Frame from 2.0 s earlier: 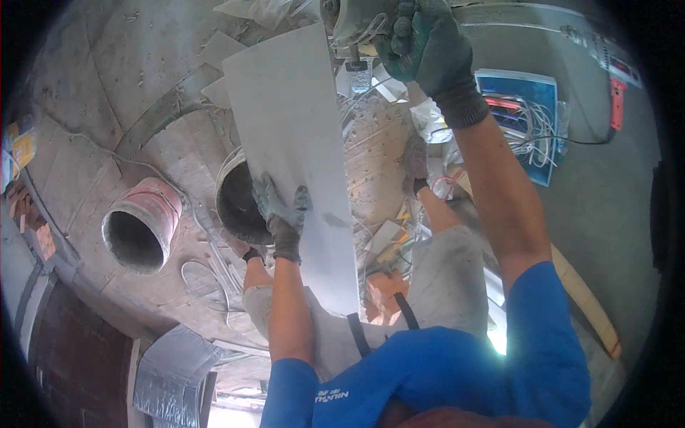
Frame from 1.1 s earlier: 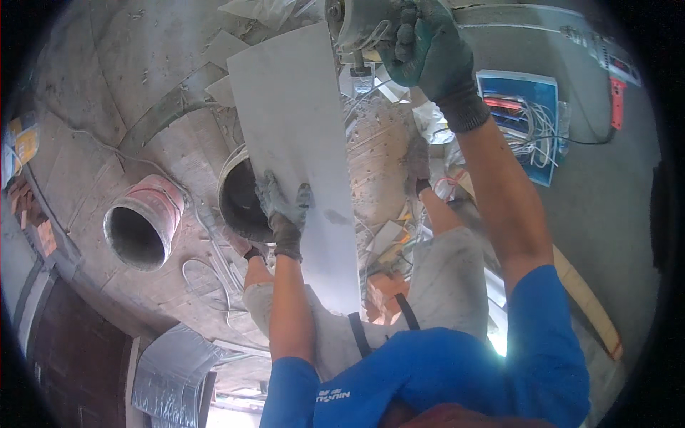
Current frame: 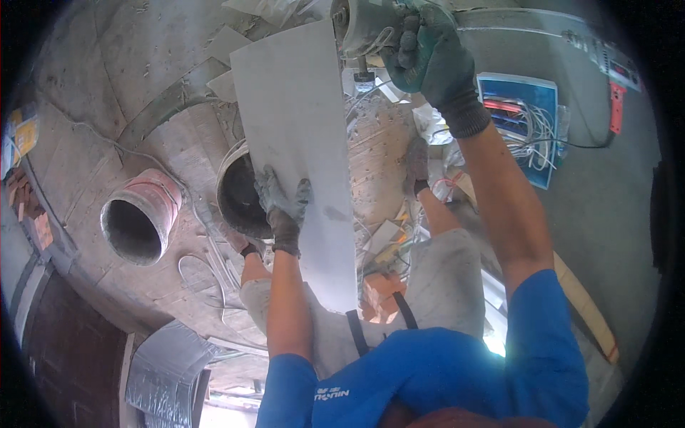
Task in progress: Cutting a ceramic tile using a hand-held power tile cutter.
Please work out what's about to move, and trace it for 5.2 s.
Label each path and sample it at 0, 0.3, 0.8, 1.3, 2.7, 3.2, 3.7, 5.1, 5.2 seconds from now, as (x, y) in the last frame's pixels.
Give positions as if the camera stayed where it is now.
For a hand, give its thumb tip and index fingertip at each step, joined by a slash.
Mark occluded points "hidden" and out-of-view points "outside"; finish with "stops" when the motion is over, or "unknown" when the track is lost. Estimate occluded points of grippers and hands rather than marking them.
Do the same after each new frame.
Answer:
green hand-held power tile cutter: (387, 28) (389, 34) (386, 40) (390, 49) (388, 72) (388, 75) (390, 84) (391, 108) (391, 109)
left hand: (305, 184)/(267, 167) (307, 184)/(268, 167) (310, 188)/(273, 169) (314, 191)/(276, 171) (320, 195)/(280, 173) stops
right hand: (438, 24)/(418, 25) (434, 25)/(414, 28) (430, 26)/(410, 35) (440, 35)/(435, 38) (433, 53)/(418, 69) (437, 56)/(413, 69) (435, 68)/(410, 80) (442, 102)/(422, 104) (440, 104)/(421, 107)

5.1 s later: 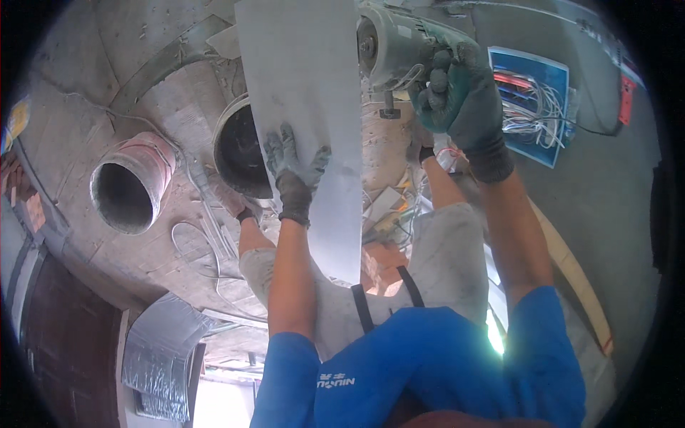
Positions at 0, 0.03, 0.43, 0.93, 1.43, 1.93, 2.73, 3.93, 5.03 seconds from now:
green hand-held power tile cutter: (413, 56) (413, 56) (413, 61) (413, 69) (414, 77) (416, 89) (414, 102) (410, 41) (412, 110)
right hand: (466, 55)/(446, 55) (465, 56)/(445, 57) (461, 61)/(440, 60) (458, 74)/(435, 73) (457, 79)/(437, 74) (459, 98)/(439, 92) (453, 108)/(434, 103) (459, 29)/(435, 31) (452, 114)/(434, 118)

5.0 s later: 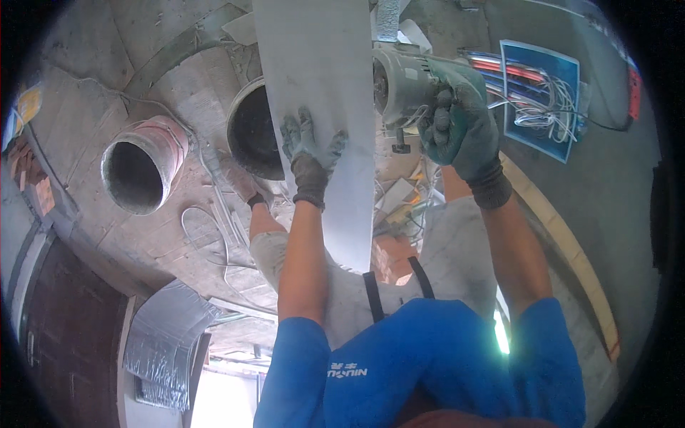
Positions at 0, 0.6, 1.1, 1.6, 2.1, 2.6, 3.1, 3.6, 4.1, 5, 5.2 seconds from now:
green hand-held power tile cutter: (425, 88) (427, 99) (426, 108) (424, 106) (426, 115) (425, 123) (422, 129) (423, 134) stops
right hand: (464, 92)/(447, 96) (466, 107)/(445, 103) (459, 112)/(441, 111) (463, 113)/(441, 118) (457, 125)/(437, 125) (458, 131)/(441, 130) (450, 137)/(436, 143) (450, 144)/(433, 147) (446, 152)/(430, 155) stops

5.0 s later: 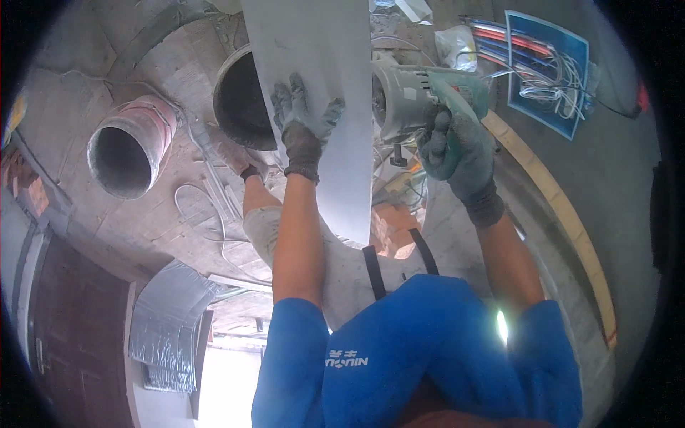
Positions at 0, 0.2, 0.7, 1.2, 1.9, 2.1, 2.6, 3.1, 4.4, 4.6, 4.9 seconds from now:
green hand-held power tile cutter: (425, 100) (422, 102) (421, 116) (420, 121) (419, 136) (420, 137) (418, 146) (422, 105) (418, 153) (413, 153) (511, 193)
long grey ceramic tile: hidden (313, 64) (313, 65) (313, 66) (314, 68) (315, 69) (315, 71) hidden (318, 76) (311, 85) (321, 98)
right hand: (449, 120)/(436, 119) (450, 122)/(436, 119) (447, 138)/(433, 137) (449, 144)/(429, 128) (443, 150)/(426, 154) (446, 164)/(429, 144) (442, 171)/(424, 148) (447, 130)/(432, 118) (438, 176)/(424, 156) (448, 165)/(430, 154) (551, 223)/(534, 217)

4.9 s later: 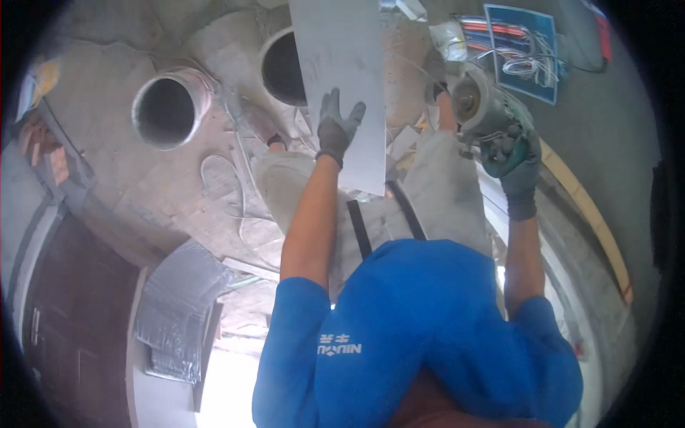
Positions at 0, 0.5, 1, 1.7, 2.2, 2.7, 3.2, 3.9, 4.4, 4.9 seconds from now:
green hand-held power tile cutter: (489, 111) (483, 112) (452, 141) (418, 122) (414, 113) (413, 91) (412, 104) (411, 111) (411, 114) (410, 118)
long grey ceramic tile: (341, 62) (294, 69) (340, 112) (339, 120) (343, 118) stops
left hand: (363, 109)/(334, 91) (354, 189)/(351, 186) (354, 183)/(363, 183) (348, 179)/(356, 175) stops
right hand: (527, 131)/(512, 127) (539, 132)/(527, 130) (469, 154)/(471, 140) (443, 93)/(437, 106) (445, 102)/(432, 109) (449, 71)/(434, 71) (440, 90)/(427, 96) (442, 96)/(431, 108) (438, 108)/(427, 117) (442, 118)/(428, 114)

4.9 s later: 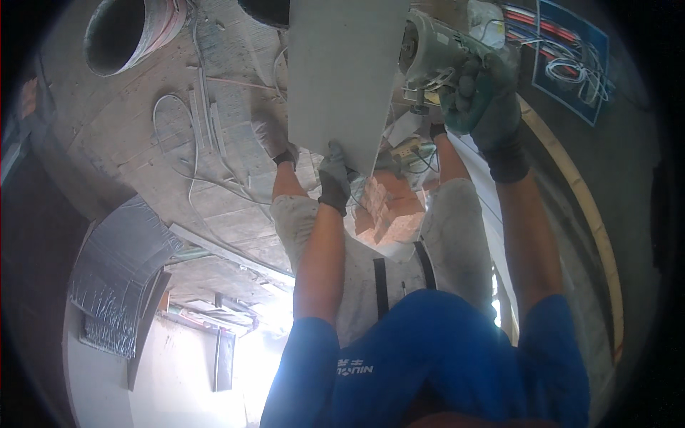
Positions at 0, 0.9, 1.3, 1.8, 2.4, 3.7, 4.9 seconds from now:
green hand-held power tile cutter: (444, 60) (445, 67) (455, 37) (445, 73) (444, 85) (437, 94) (431, 111)
right hand: (493, 72)/(472, 61) (492, 76)/(467, 69) (497, 42)/(483, 48) (486, 84)/(470, 78) (471, 103)/(455, 95) (478, 100)/(461, 94) (463, 127)/(449, 122)

